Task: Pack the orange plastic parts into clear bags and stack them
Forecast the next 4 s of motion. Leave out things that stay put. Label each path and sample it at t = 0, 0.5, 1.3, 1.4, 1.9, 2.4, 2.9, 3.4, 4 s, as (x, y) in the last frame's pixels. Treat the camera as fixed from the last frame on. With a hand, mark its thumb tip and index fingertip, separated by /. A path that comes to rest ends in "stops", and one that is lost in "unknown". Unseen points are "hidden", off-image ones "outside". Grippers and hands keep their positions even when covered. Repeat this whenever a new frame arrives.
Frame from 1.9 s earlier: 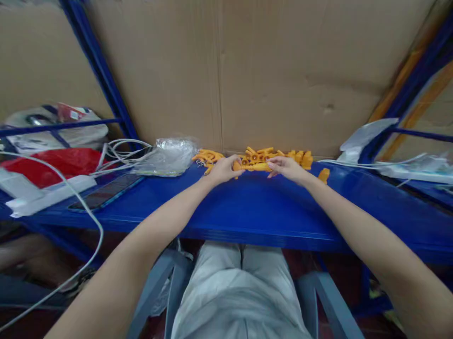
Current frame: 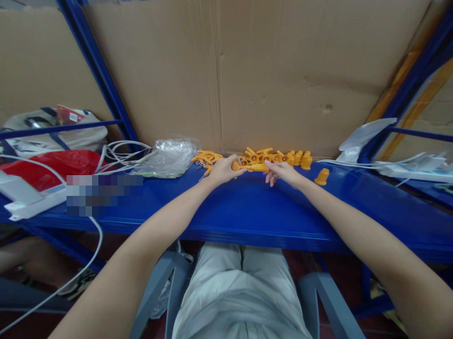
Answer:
orange corkscrew with sleeve: (253, 167) (265, 155) (255, 150) (256, 151) (264, 152) stops
orange T-handle corkscrew: hidden hidden hidden hidden hidden hidden (223, 169) (234, 172) (235, 175)
left hand: (245, 170)/(239, 164) (243, 168)/(241, 149) (218, 172)/(224, 169) (218, 173)/(223, 171) (215, 173)/(224, 170) (216, 168)/(219, 166) (220, 159)/(221, 157) (231, 168)/(228, 172) (234, 177)/(232, 177)
right hand: (261, 159)/(264, 174) (274, 147)/(274, 153) (254, 155)/(256, 151) (256, 156)/(258, 152) (257, 162)/(257, 153) (257, 165)/(253, 155) stops

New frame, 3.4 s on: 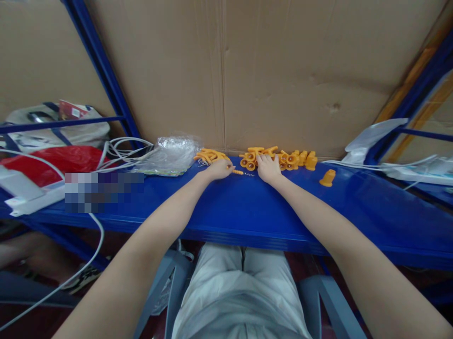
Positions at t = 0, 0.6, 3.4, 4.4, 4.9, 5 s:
orange plastic corkscrew sleeve: (328, 178) (328, 178) hidden hidden hidden (311, 173)
left hand: (233, 167)/(231, 171) (236, 176)/(234, 176) stops

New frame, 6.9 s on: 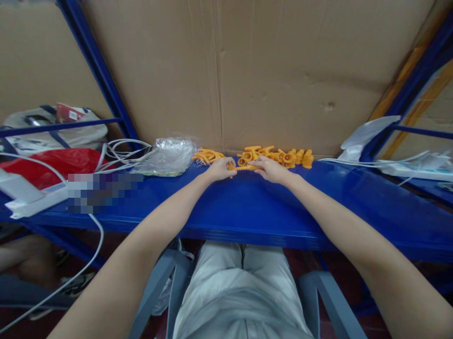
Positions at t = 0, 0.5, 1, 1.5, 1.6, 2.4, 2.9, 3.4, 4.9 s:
orange T-handle corkscrew: (237, 169) (236, 166) (235, 167) (235, 166) (235, 166) (235, 165) (234, 162) (238, 153) hidden
orange plastic corkscrew sleeve: (254, 168) (254, 167) (254, 166) (255, 166) (255, 166) (252, 165) (253, 160) (256, 150) hidden
left hand: (234, 172)/(234, 169) (233, 170)/(234, 164) (234, 171)/(235, 164) (234, 170)/(235, 164) (235, 170)/(235, 164) (239, 168)/(235, 163) (238, 163)/(233, 159) (237, 162)/(234, 147) (230, 166)/(231, 170)
right hand: (255, 170)/(246, 164) (256, 162)/(257, 166) (258, 166)/(259, 166) (255, 167)/(257, 173) (256, 171)/(257, 169) (255, 165)/(258, 173) (255, 157)/(256, 156) (258, 150)/(261, 147) (273, 142)/(273, 133)

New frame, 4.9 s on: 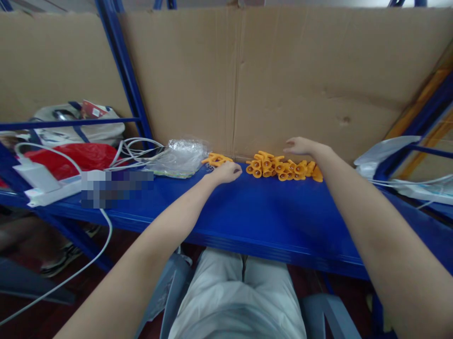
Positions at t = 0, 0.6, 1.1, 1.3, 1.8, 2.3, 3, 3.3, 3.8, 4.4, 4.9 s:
orange T-handle corkscrew: hidden (226, 174) (236, 179) (236, 179) (238, 178) (237, 178) (239, 179) (242, 179) (244, 180) (242, 179) (243, 175)
orange plastic corkscrew sleeve: (318, 174) (318, 171) (323, 172) (323, 174) (323, 177) (323, 180) (272, 179) (266, 181) (271, 180) stops
left hand: (239, 172)/(240, 176) (257, 181)/(256, 187) (233, 175)/(241, 173) (230, 179)/(238, 178) (228, 180)/(238, 180) (226, 177)/(237, 174) (231, 179)/(233, 179) (235, 179)/(236, 179) (237, 182)/(237, 182) (235, 181)/(237, 181) (236, 178)/(238, 178)
right hand: (284, 152)/(284, 143) (315, 172)/(319, 165) (317, 177)/(323, 164) (317, 177)/(323, 169) unknown

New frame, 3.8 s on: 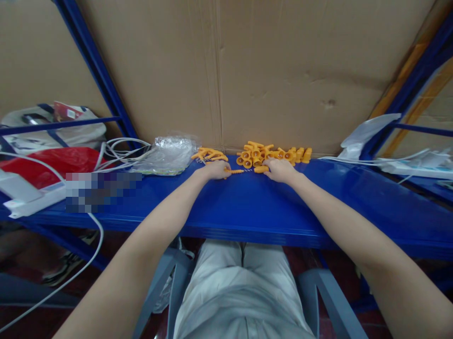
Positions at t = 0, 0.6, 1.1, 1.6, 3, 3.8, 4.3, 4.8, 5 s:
left hand: (228, 174)/(229, 175) (226, 174)/(228, 173) (227, 171)/(230, 170) (227, 170)/(230, 170) (234, 170)/(235, 166) stops
right hand: (265, 171)/(263, 167) (261, 170)/(259, 166) (264, 169)/(260, 163) (262, 168)/(260, 163) (261, 165)/(258, 161) (256, 161)/(261, 169) (255, 163)/(257, 167) (256, 157)/(260, 169) (257, 156)/(261, 168)

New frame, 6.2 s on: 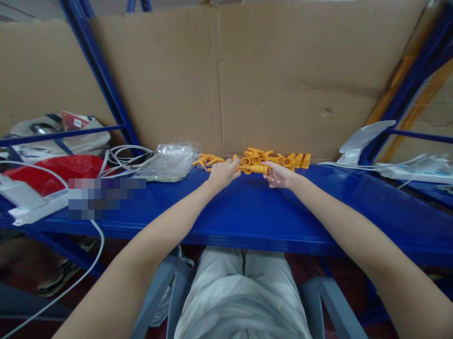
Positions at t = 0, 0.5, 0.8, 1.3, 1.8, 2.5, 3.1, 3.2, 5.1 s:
orange T-handle corkscrew: (240, 168) (239, 165) (245, 164) (249, 142) (249, 152) hidden hidden hidden hidden
orange plastic corkscrew sleeve: (259, 169) (260, 168) (263, 164) (265, 146) (257, 153) hidden hidden hidden hidden
left hand: (237, 169)/(237, 162) (238, 168)/(239, 159) (238, 178)/(245, 162) (224, 179)/(226, 174) (228, 175)/(230, 174) stops
right hand: (261, 163)/(264, 172) (262, 160)/(264, 170) (266, 158)/(264, 162) (257, 147)/(262, 143) (252, 152)/(258, 150) (262, 164)/(263, 155) (261, 165)/(262, 154) (264, 162)/(265, 153) (297, 169)/(295, 161)

